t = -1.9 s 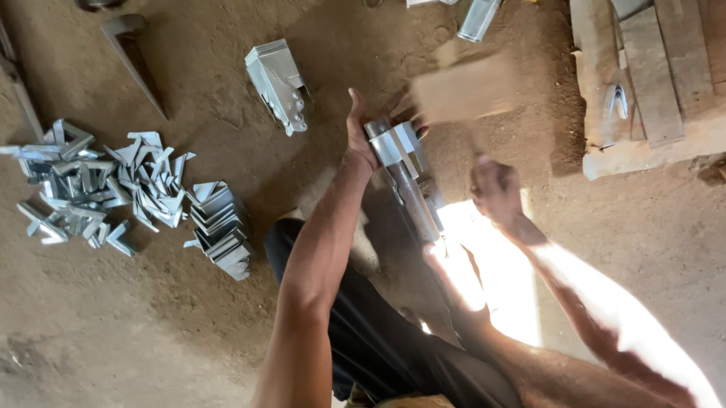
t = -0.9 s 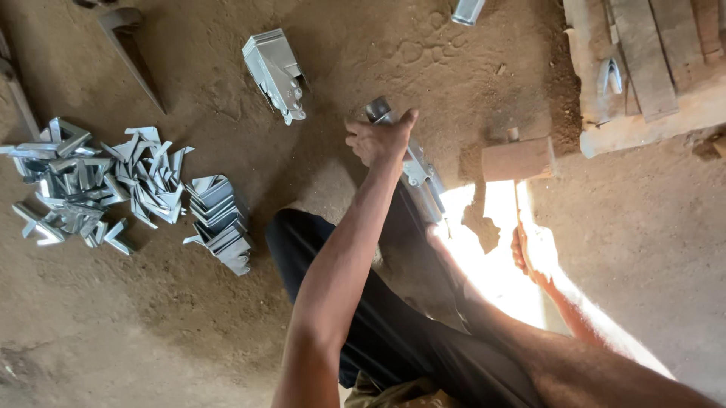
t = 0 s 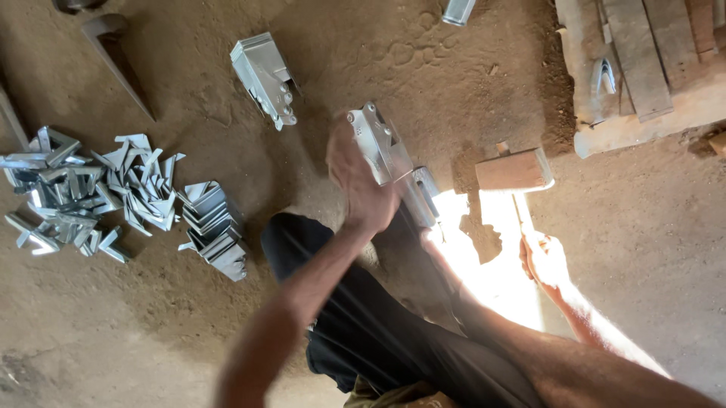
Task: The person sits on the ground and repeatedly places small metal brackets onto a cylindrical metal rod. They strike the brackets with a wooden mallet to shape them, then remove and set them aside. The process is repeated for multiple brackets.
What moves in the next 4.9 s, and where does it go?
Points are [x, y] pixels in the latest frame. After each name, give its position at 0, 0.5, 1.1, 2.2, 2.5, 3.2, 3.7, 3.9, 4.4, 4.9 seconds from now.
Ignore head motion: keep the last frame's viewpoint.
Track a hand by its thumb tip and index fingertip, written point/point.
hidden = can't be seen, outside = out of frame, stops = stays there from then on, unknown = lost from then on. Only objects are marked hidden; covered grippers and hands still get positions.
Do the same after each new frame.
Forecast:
wooden mallet: [514, 177] [525, 141] [595, 225] [477, 113] [495, 136] [679, 256] [463, 191] [465, 163] [697, 230] [641, 206]
silver metal bracket: [380, 144] [393, 134] [390, 135] stops
left hand: [400, 168]/[366, 121] [343, 128]/[352, 141] [341, 122]/[375, 124] [351, 119]/[397, 117] [335, 129]/[389, 128] [361, 128]/[385, 123] [358, 129]/[379, 127] [358, 119]/[393, 120] [354, 119]/[403, 126] [356, 118]/[397, 127]
right hand: [523, 230]/[524, 255] [513, 216]/[507, 227] [449, 224]/[465, 211] [481, 179]/[486, 204] [511, 200]/[513, 226] [558, 227]/[540, 227] [471, 241]/[468, 242] [487, 220]/[480, 234] [611, 219]/[580, 235] [495, 209]/[485, 219]

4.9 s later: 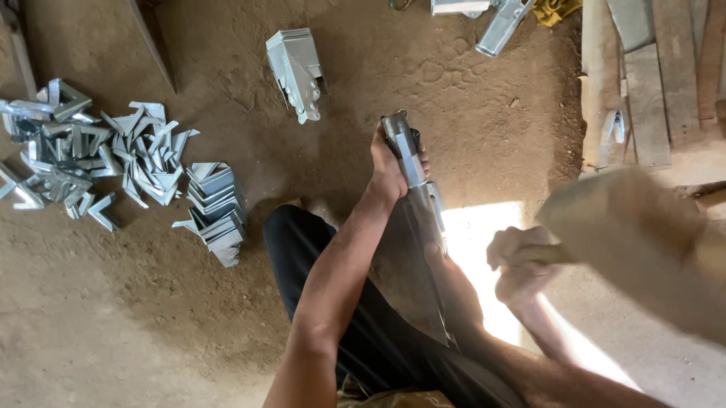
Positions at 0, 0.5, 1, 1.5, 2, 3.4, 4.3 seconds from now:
wooden mallet: [641, 249] [498, 203] [496, 201] [498, 181] [640, 255] [540, 105] [521, 197]
silver metal bracket: [404, 148] outside hidden hidden hidden hidden hidden
silver metal bracket: hidden hidden [290, 112] [326, 148] [411, 171] [402, 163] [399, 128]
left hand: [377, 126]/[416, 141] [371, 5]/[321, 5] [305, 127]/[242, 99] [348, 157]/[287, 117] [351, 109]/[377, 116] [354, 89]/[412, 102] [415, 148]/[387, 102]
right hand: [503, 233]/[490, 242] [505, 258]/[504, 278] [506, 261]/[503, 258] [504, 250]/[506, 249] [550, 245]/[535, 252] [503, 178]/[482, 195] [521, 240]/[516, 270]

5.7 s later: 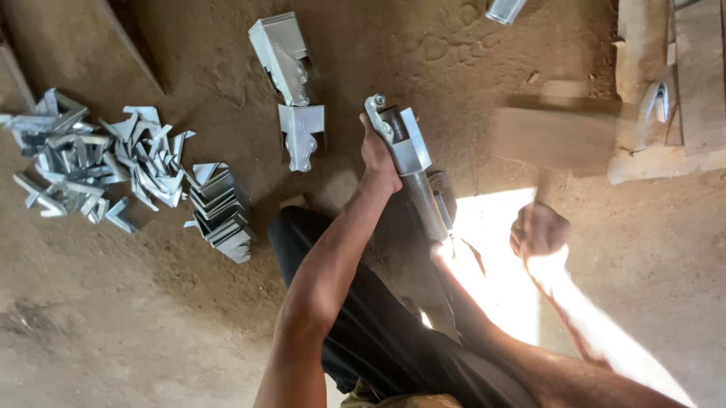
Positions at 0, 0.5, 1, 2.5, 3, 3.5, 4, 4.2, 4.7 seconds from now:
wooden mallet: [556, 139] [464, 157] [520, 143] [482, 164] [718, 143] [678, 223] [522, 192] [517, 195] [511, 167]
silver metal bracket: [399, 137] [393, 131] [401, 142] [400, 141] [401, 141] [401, 140] outside hidden hidden
silver metal bracket: [301, 134] [301, 134] [301, 134] [301, 134] [301, 134] [301, 134] [301, 134] [301, 134] [381, 143]
left hand: [360, 115]/[401, 112] [363, 113]/[418, 122] [365, 127]/[409, 126] [371, 121]/[395, 119] [365, 120]/[421, 127] [367, 116]/[415, 127] [359, 3]/outside [319, 92]/[240, 57] [365, 152]/[338, 108]
right hand: [520, 215]/[521, 200] [492, 210]/[499, 215] [513, 200]/[513, 228] [502, 228]/[495, 244] [573, 244]/[562, 260] [536, 233]/[514, 247] [521, 244]/[522, 269] [522, 251]/[521, 272] [524, 232]/[533, 248]

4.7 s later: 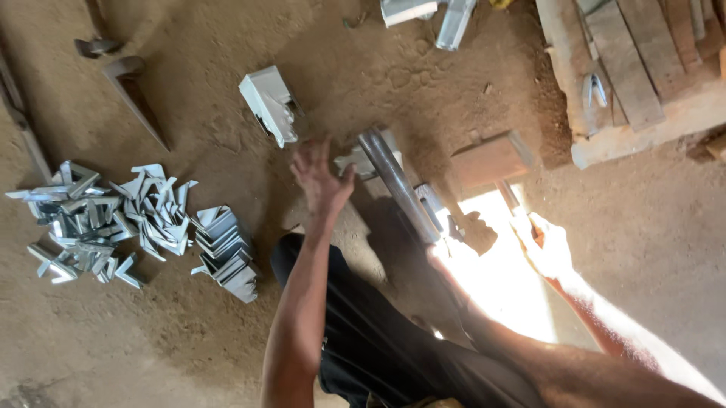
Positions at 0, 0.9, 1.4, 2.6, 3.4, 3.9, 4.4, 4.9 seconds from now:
wooden mallet: [492, 167] [496, 186] [514, 166] [588, 180] [440, 115] [520, 165] [523, 149] [578, 162]
silver metal bracket: [369, 160] [364, 160] [390, 190] [392, 164] [386, 162] [378, 162] [388, 153] [384, 157]
left hand: [356, 172]/[326, 135] [344, 191]/[368, 159] [373, 177]/[345, 154] [327, 121]/[377, 129] [327, 122]/[368, 121] [404, 198]/[388, 149] [342, 147]/[352, 153] [335, 151]/[364, 152]
right hand: [517, 224]/[530, 239] [521, 243]/[532, 251] [514, 223]/[522, 226] [489, 181]/[481, 190] [466, 177]/[473, 201] [528, 221]/[525, 247] [487, 240]/[476, 242] [503, 231]/[491, 220]

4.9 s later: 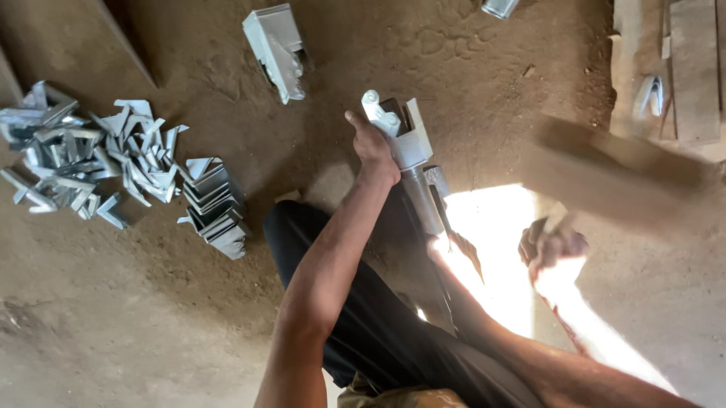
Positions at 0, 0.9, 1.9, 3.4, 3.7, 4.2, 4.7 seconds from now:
wooden mallet: [613, 176] [491, 121] [666, 308] [487, 171] [508, 187] [510, 177] [638, 260]
silver metal bracket: [399, 131] [394, 130] [401, 131] [379, 29] outside outside hidden
silver metal bracket: hidden hidden hidden hidden hidden [281, 144] [411, 164]
left hand: [346, 115]/[377, 119] [359, 109]/[416, 109] [377, 117]/[407, 113] outside [304, 21]/outside [310, 143]/[234, 111] [349, 107]/[385, 105]
right hand: [512, 234]/[501, 219] [493, 191]/[496, 216] [484, 261]/[488, 246] [499, 226]/[501, 227] [515, 250]/[516, 255] [519, 231]/[523, 236] [562, 254]/[534, 239]

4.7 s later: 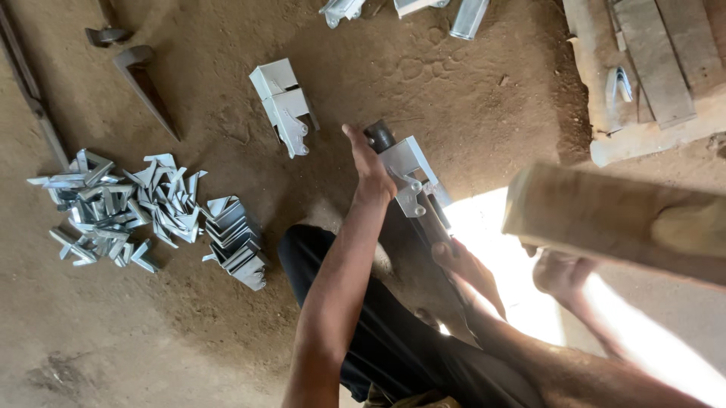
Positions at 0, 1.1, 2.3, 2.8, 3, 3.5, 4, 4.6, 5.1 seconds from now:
wooden mallet: [624, 224] [430, 125] [498, 139] [533, 164] [500, 162] [468, 148] [586, 157] [493, 144] [469, 179]
silver metal bracket: [410, 176] [399, 171] [400, 162] [389, 149] [393, 138] [389, 143] [386, 145] [390, 149] [393, 145]
left hand: [346, 131]/[379, 127] [337, 112]/[391, 120] [386, 126]/[378, 126] [367, 146]/[356, 119] [350, 130]/[366, 124] [340, 136]/[368, 143] [351, 128]/[398, 130] [351, 139]/[395, 134] [353, 134]/[399, 130]
right hand: [553, 230]/[527, 222] [494, 170]/[484, 166] [512, 192]/[515, 218] [539, 220]/[538, 243] [519, 220]/[525, 235] [500, 229]/[494, 212] [513, 203]/[511, 221] [501, 195]/[504, 218] [492, 226]/[491, 231]

